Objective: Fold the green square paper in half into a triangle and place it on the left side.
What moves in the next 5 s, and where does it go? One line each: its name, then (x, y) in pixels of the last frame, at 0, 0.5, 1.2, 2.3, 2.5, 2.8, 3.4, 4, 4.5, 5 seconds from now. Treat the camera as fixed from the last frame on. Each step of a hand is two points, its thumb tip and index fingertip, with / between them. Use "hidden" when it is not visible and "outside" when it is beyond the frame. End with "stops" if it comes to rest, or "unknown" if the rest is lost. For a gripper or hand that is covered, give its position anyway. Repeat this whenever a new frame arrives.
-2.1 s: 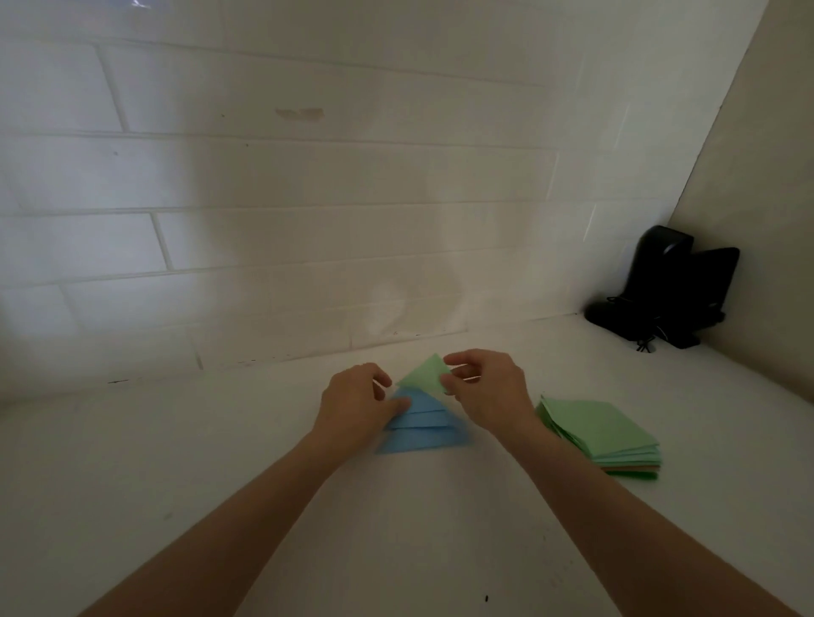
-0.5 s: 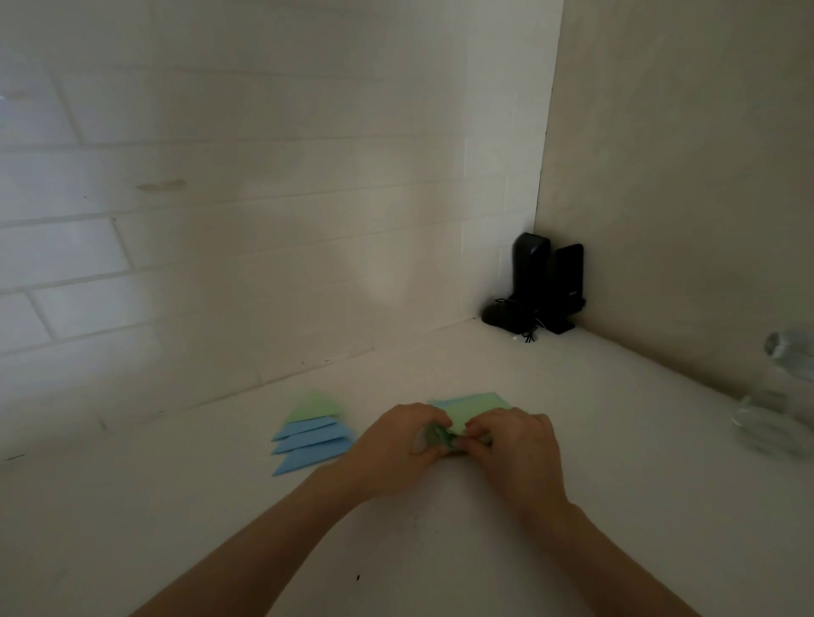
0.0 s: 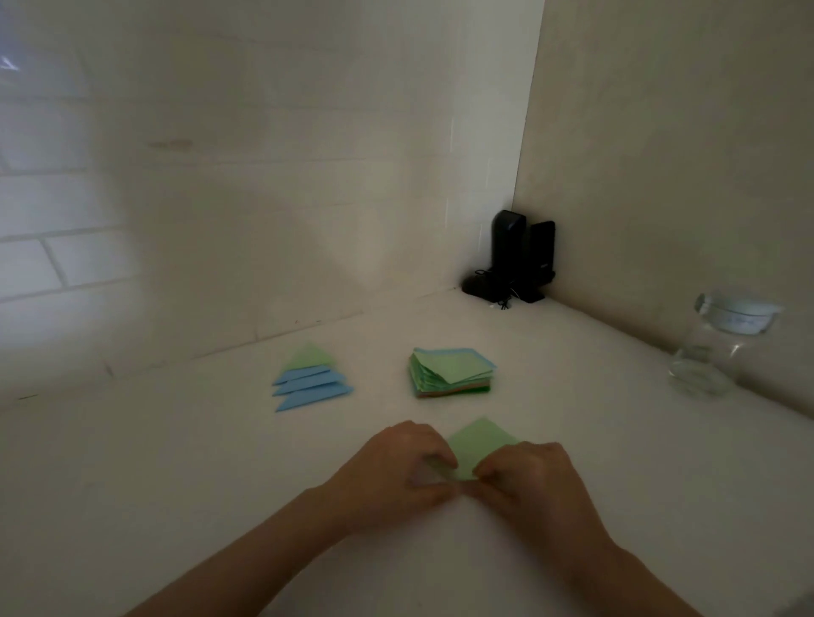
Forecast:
green square paper: (478, 447) (477, 447) (474, 459) (485, 465) (491, 465) (465, 466) (452, 471) (451, 479) (448, 487) (433, 450)
left hand: (462, 484)/(456, 460) (467, 476)/(454, 468) (453, 476)/(460, 470) (444, 469)/(464, 475) (443, 468)/(472, 481) (474, 493)/(454, 465) (443, 466)/(420, 465) (429, 470)/(432, 454) (445, 475)/(442, 439) (433, 447)/(429, 449)
right hand: (464, 483)/(477, 485) (475, 482)/(474, 462) (484, 480)/(488, 479) (489, 495)/(482, 447) (502, 470)/(481, 436) (486, 466)/(481, 456) (452, 480)/(489, 484) (472, 488)/(484, 474) (473, 495)/(481, 492) (454, 458)/(464, 429)

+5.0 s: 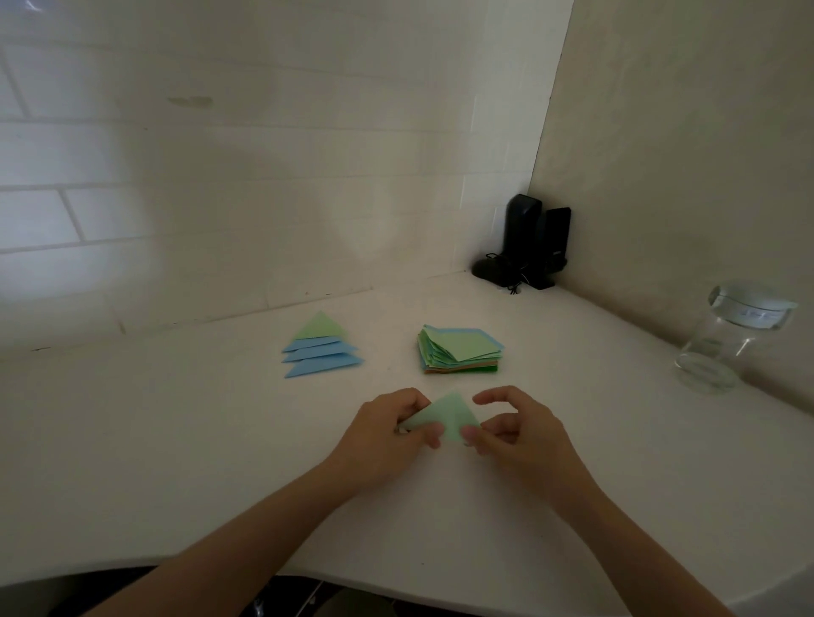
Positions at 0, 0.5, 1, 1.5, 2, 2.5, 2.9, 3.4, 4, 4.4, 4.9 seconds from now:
green square paper: (445, 417) (314, 304) (321, 318) stops
green square paper: (463, 343) (463, 343) (460, 345) (458, 355) (455, 415) (450, 419) (443, 421) (459, 426) (467, 428) (474, 439) (463, 444)
left hand: (441, 419)/(436, 421) (298, 303)/(298, 321) (333, 293)/(327, 292) (434, 381)/(435, 346) (440, 438)/(432, 436) (434, 439)/(435, 428) (426, 447)/(431, 427) (442, 440)/(444, 438) (462, 437)/(451, 410) (439, 432)/(458, 440) (466, 454)/(448, 442)
right hand: (461, 430)/(473, 404) (462, 366)/(467, 348) (459, 356)/(461, 353) (471, 373)/(478, 372) (449, 447)/(457, 450) (452, 450)/(449, 426) (437, 439)/(447, 438) (463, 453)/(466, 449) (466, 454)/(484, 445) (508, 449)/(479, 419) (470, 454)/(477, 455)

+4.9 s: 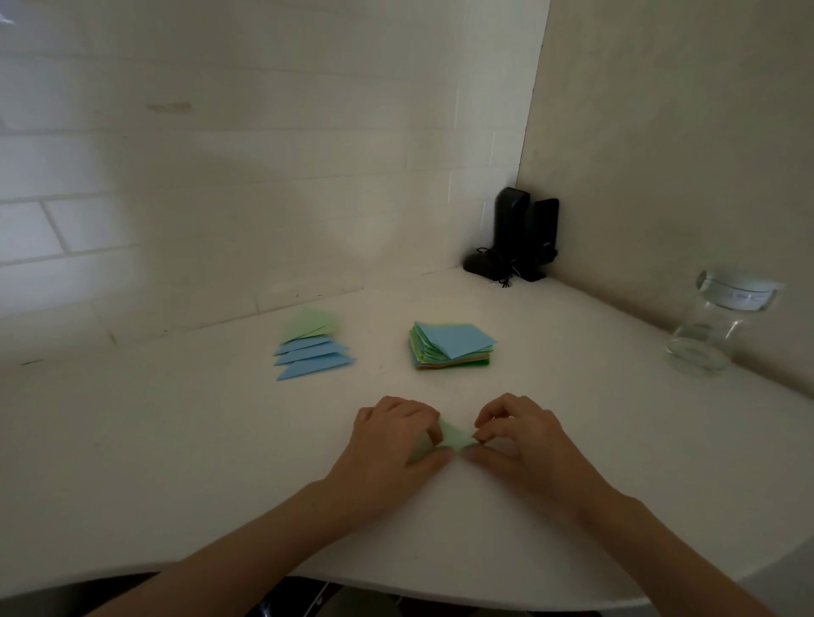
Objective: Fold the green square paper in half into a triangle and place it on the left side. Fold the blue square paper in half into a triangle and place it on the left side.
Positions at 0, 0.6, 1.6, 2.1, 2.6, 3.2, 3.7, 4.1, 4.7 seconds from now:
green square paper: (453, 438) (447, 436) (435, 411) (303, 365) stops
blue square paper: (455, 338) (455, 338) (455, 338) (455, 338) (457, 334) (458, 412) (459, 413) (454, 416) (464, 426)
left hand: (457, 448)/(440, 437) (424, 425)/(418, 414) (424, 410)/(415, 429) (291, 357)/(274, 370) (313, 351)/(298, 345) (447, 446)/(437, 439) (441, 437)/(445, 426) (428, 456)/(453, 419) (450, 436)/(446, 433)
right hand: (462, 447)/(469, 448) (453, 442)/(473, 439) (458, 433)/(468, 427) (467, 365)/(470, 354) (458, 341)/(460, 343) (455, 445)/(454, 451) (461, 446)/(463, 438) (448, 438)/(459, 442) (481, 458)/(482, 457)

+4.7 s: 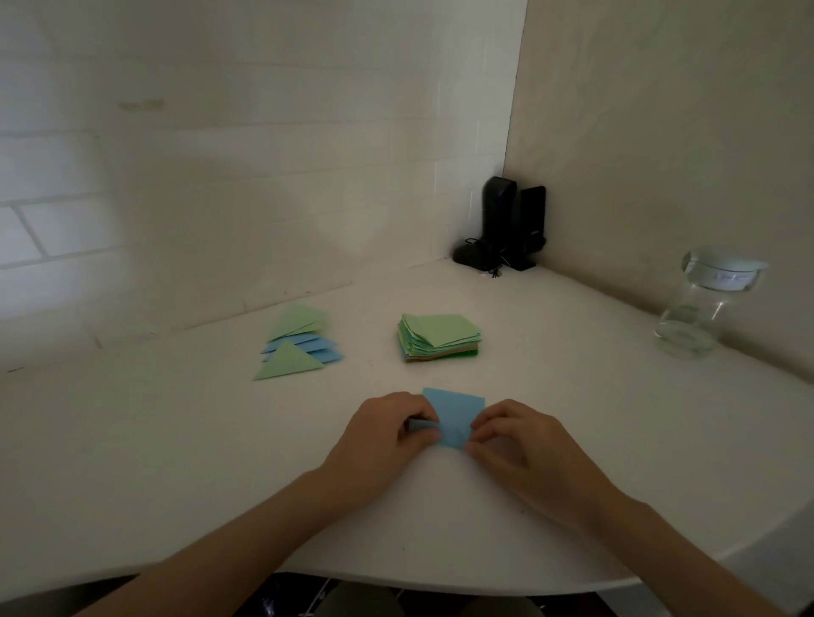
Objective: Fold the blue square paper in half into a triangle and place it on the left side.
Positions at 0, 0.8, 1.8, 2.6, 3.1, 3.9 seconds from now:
blue square paper: (452, 416) (455, 417) (444, 425) (445, 433) (377, 373) (289, 348)
left hand: (438, 427)/(434, 424) (411, 434)/(441, 436) (438, 428)/(405, 432) (413, 429)/(424, 402) (357, 372)/(353, 398) (269, 340)/(251, 331)
right hand: (469, 448)/(471, 446) (457, 444)/(459, 389) (451, 426)/(471, 434) (457, 444)/(469, 430) (435, 380)/(452, 395) (428, 330)/(432, 332)

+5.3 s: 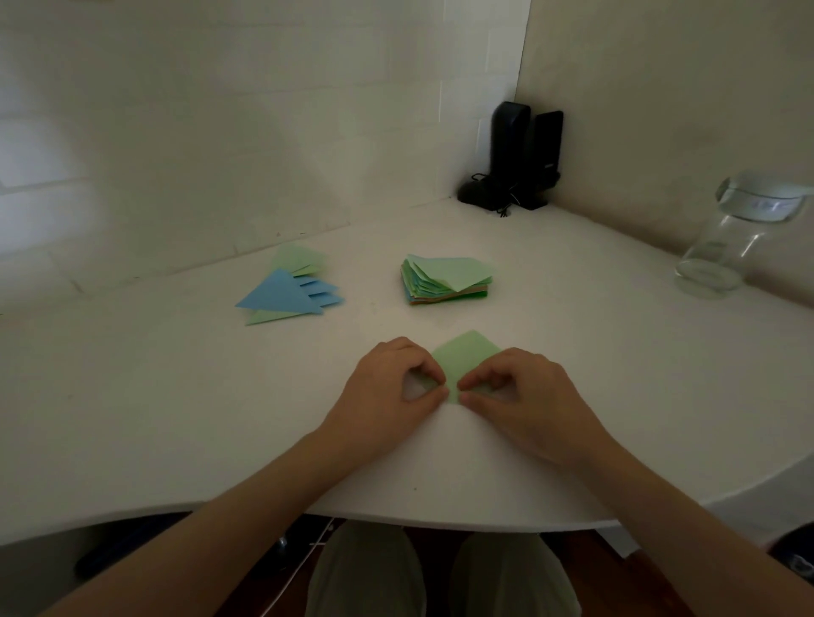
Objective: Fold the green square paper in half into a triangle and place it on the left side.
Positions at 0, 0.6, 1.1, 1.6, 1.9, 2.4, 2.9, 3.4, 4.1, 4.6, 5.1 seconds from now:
green square paper: (463, 361) (455, 368) (464, 364) (472, 363) (473, 368) (473, 367) (461, 364) (459, 372) (462, 381) (460, 370) (290, 282)
left hand: (443, 388)/(440, 380) (434, 410)/(448, 366) (445, 382)/(446, 380) (468, 384)/(455, 362) (433, 373)/(448, 372) (472, 396)/(460, 386) (452, 364)/(437, 367) (437, 367)/(437, 358) (460, 385)/(443, 341) (443, 363)/(439, 369) (274, 275)/(273, 279)
right hand: (459, 397)/(461, 387) (445, 396)/(456, 387) (471, 390)/(480, 391) (467, 390)/(489, 396) (478, 400)/(478, 348) (483, 369)/(473, 359) (458, 376)/(485, 385) (471, 379)/(493, 376) (484, 388)/(500, 383) (483, 380)/(493, 387) (470, 305)/(481, 302)

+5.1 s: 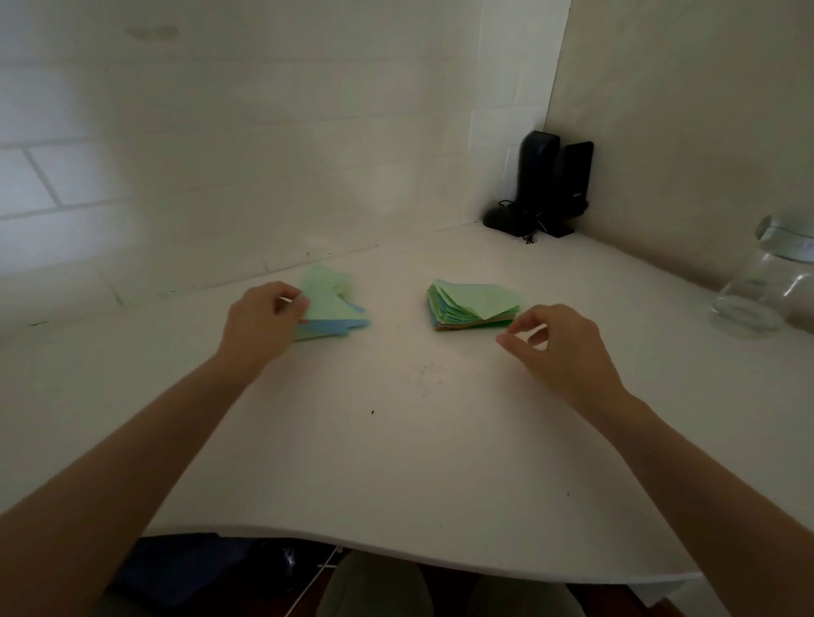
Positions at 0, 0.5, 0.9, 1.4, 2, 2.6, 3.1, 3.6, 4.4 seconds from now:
green square paper: (481, 299) (472, 294) (511, 318) (488, 385) (488, 384) (480, 390) (485, 399) (490, 390) (487, 388)
left hand: (305, 297)/(303, 299) (304, 296)/(298, 296) (313, 289)/(314, 287) (477, 427)/(476, 410) (481, 417)/(474, 407) (449, 425)/(467, 396) (466, 416)/(471, 406) (479, 415)/(473, 412) (474, 403)/(456, 386)
right hand: (498, 335)/(509, 332) (469, 310)/(474, 307) (500, 310)/(506, 308) (483, 424)/(487, 432) (480, 419)/(484, 413) (473, 424)/(483, 416) (494, 418)/(499, 424) (499, 430)/(503, 427) (495, 414)/(515, 411)

